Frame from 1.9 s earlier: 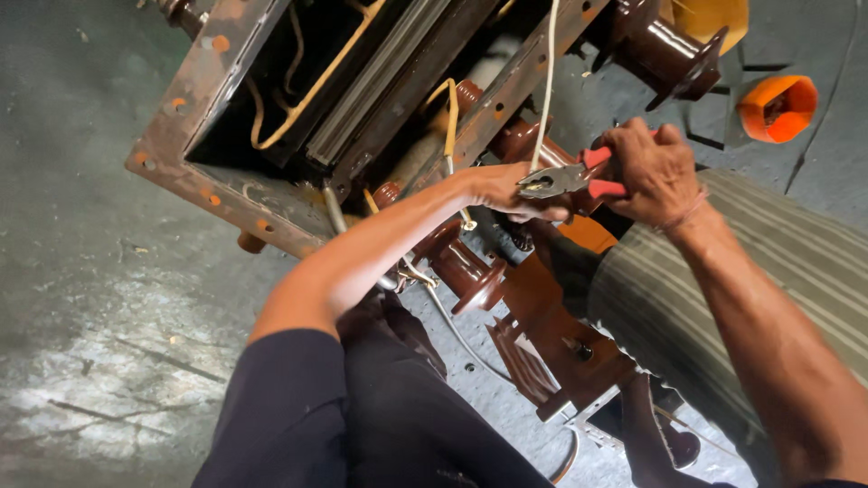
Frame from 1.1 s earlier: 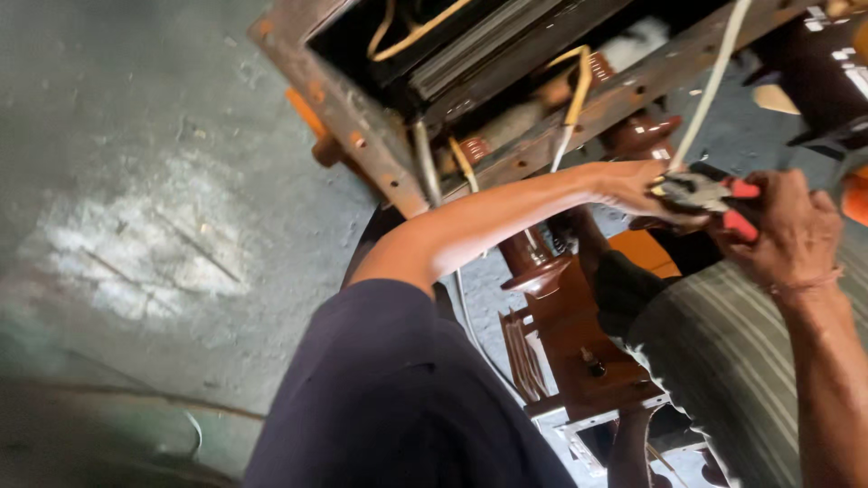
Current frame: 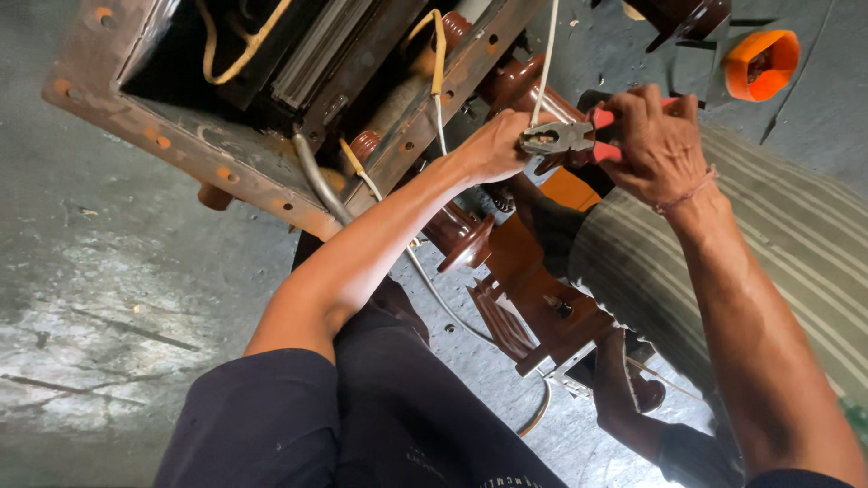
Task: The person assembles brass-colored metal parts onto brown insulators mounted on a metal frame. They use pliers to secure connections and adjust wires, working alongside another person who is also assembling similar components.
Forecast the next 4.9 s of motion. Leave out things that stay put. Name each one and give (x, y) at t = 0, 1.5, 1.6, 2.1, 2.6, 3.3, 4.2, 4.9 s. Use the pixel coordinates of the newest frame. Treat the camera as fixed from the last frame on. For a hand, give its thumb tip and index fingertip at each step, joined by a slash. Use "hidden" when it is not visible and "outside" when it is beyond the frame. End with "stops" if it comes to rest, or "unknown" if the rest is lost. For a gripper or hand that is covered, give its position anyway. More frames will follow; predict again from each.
red-handled pliers: (578, 137) (474, 390) (488, 391) (514, 378) (543, 412) (560, 367) (559, 384) (559, 384)
yellow-sleeved white lead wire with brass stud: (549, 54) (439, 126) stops
left hand: (532, 156)/(565, 134) (413, 148)/(420, 136) (375, 183)/(362, 180) (246, 317)/(248, 307) (263, 341)/(263, 330) (258, 333)/(248, 331) (109, 313)/(120, 306) (62, 351)/(79, 344)
right hand: (608, 162)/(611, 106) (450, 378)/(443, 377) (464, 377)/(455, 377) (491, 358)/(484, 356) (504, 387)/(523, 394) (542, 351)/(572, 351) (345, 341)/(368, 330) (309, 285)/(323, 283)

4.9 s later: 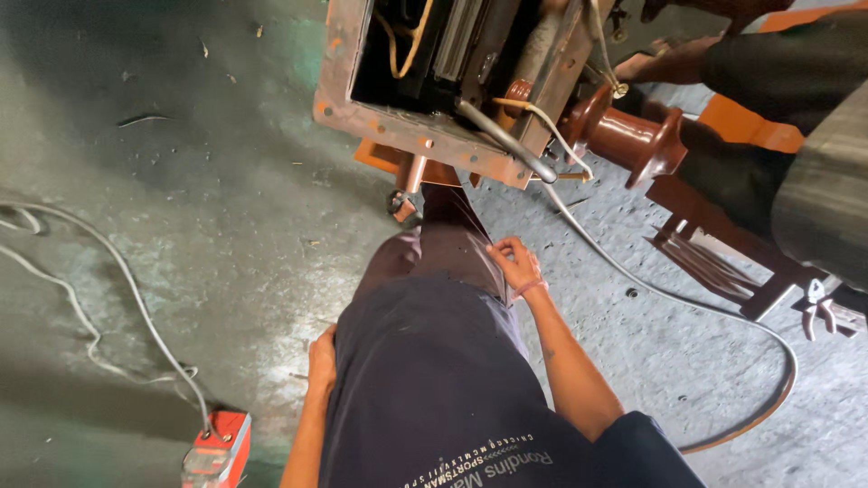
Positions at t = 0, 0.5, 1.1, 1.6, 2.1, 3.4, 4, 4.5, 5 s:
yellow-sleeved white lead wire with brass stud: (595, 20) (595, 20) (595, 20) (595, 20) (595, 20) (595, 20) (595, 20) outside outside
left hand: (332, 331)/(339, 327) (282, 302)/(278, 302) (94, 125)/(110, 124) outside outside outside outside (630, 14)/(611, 23) outside
right hand: (488, 250)/(499, 247) (471, 243)/(481, 244) (253, 73)/(282, 77) outside outside outside outside outside outside

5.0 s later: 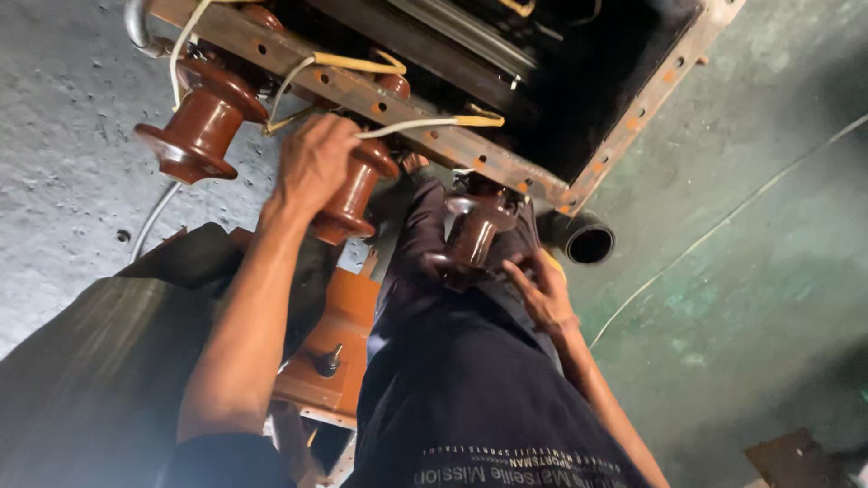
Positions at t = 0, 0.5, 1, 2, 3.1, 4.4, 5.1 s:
yellow-sleeved white lead wire with brass stud: (452, 122) (550, 169) (520, 185) (558, 173) (544, 138) (516, 111) (503, 110)
left hand: (356, 133)/(353, 134) (534, 237)/(543, 219) (483, 130)/(511, 125) (593, 290)/(625, 294) (627, 218)/(650, 209) (588, 181)/(622, 166) (573, 167)/(604, 157)
right hand: (507, 268)/(515, 263) (485, 295)/(490, 267) (547, 334)/(523, 340) (644, 314)/(590, 313) (704, 184)/(652, 194) (656, 137)/(603, 167) (643, 128)/(593, 151)

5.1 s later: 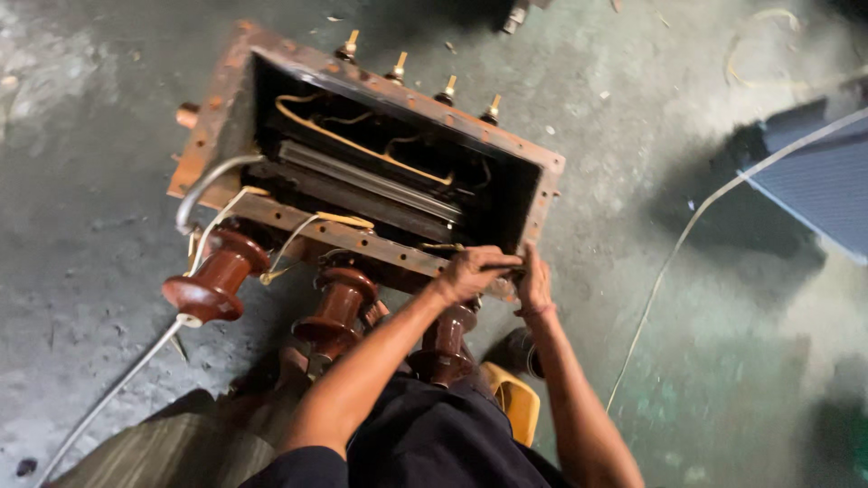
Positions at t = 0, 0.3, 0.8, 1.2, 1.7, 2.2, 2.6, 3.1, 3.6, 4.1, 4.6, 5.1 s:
yellow-sleeved white lead wire with brass stud: (448, 247) (442, 247) (506, 255) (514, 247) (526, 249) (447, 246) (441, 251) (445, 256) (449, 256) (443, 250) (509, 269) (507, 270)
left hand: (504, 272)/(521, 260) (493, 274)/(513, 259) (500, 261)/(520, 247) (510, 255)/(531, 240) (515, 255)/(539, 244) (531, 250)/(544, 239) (540, 253)/(555, 237) (538, 265)/(553, 250) (530, 262)/(543, 252) (513, 263)/(523, 254) (501, 273)/(518, 268) (498, 272)/(511, 266)
right hand: (539, 242)/(514, 265) (525, 237)/(505, 264) (528, 227)/(511, 253) (531, 218)/(517, 249) (542, 224)/(527, 257) (577, 220)/(554, 241) (566, 218)/(551, 249) (573, 230)/(553, 260) (557, 232)/(528, 260) (533, 240)/(532, 263) (531, 243)/(517, 271) (516, 251)/(515, 284)

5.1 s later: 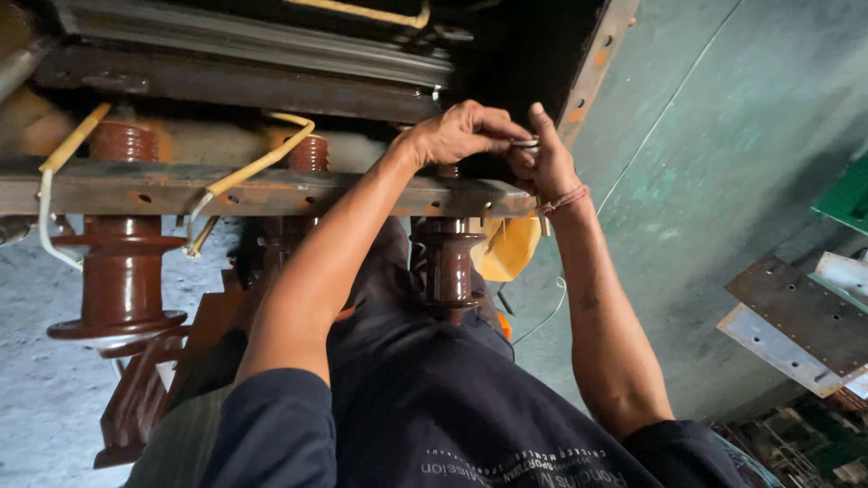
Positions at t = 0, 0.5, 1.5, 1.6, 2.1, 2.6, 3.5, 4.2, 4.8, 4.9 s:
yellow-sleeved white lead wire with brass stud: (523, 144) (506, 146) (462, 186) (461, 187) (475, 180) (472, 140) (448, 130) (454, 94) (437, 88) (435, 92)
left hand: (511, 152)/(531, 140) (486, 119)/(489, 111) (445, 133)/(455, 136) (433, 134)/(453, 136) (437, 156)/(435, 142) (437, 152)/(423, 145) (431, 103)/(437, 74) (468, 88)/(468, 91) (483, 133)/(478, 144) (477, 145)/(460, 144)
right hand: (537, 105)/(535, 163) (546, 120)/(526, 160) (494, 205)/(472, 236) (495, 208)/(471, 238) (511, 206)/(527, 210) (507, 138)/(522, 134) (450, 125)/(462, 154) (468, 82)/(470, 115) (444, 101)/(450, 61) (463, 146)/(440, 75)

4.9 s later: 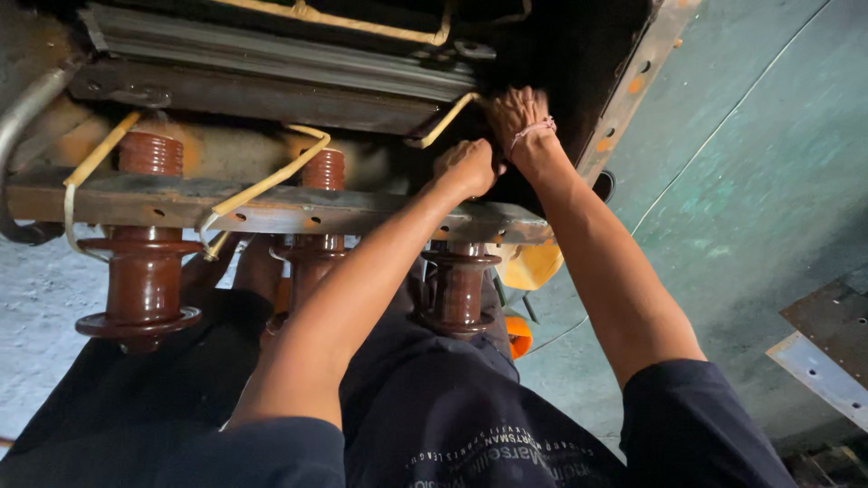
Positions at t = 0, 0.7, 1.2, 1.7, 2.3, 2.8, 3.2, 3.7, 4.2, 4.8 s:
yellow-sleeved white lead wire with brass stud: (464, 102) (468, 135) (467, 129) (456, 143) (448, 136) (446, 148) (448, 151) (447, 151) (435, 154) (414, 155)
left hand: (504, 159)/(487, 157) (462, 161)/(462, 160) (476, 153)/(471, 141) (473, 136)/(465, 126) (450, 169)/(450, 124) (464, 183)/(463, 174) (452, 186)/(453, 185) (471, 172)/(473, 167) (472, 167)/(471, 165) (465, 162)/(462, 162)
right hand: (491, 158)/(471, 83) (459, 145)/(494, 129) (471, 120)/(497, 127) (459, 135)/(490, 123) (451, 135)/(455, 125) (450, 141)/(481, 118) (456, 139)/(482, 120) (458, 141)/(491, 130) (443, 133)/(481, 118) (434, 141)/(462, 147)

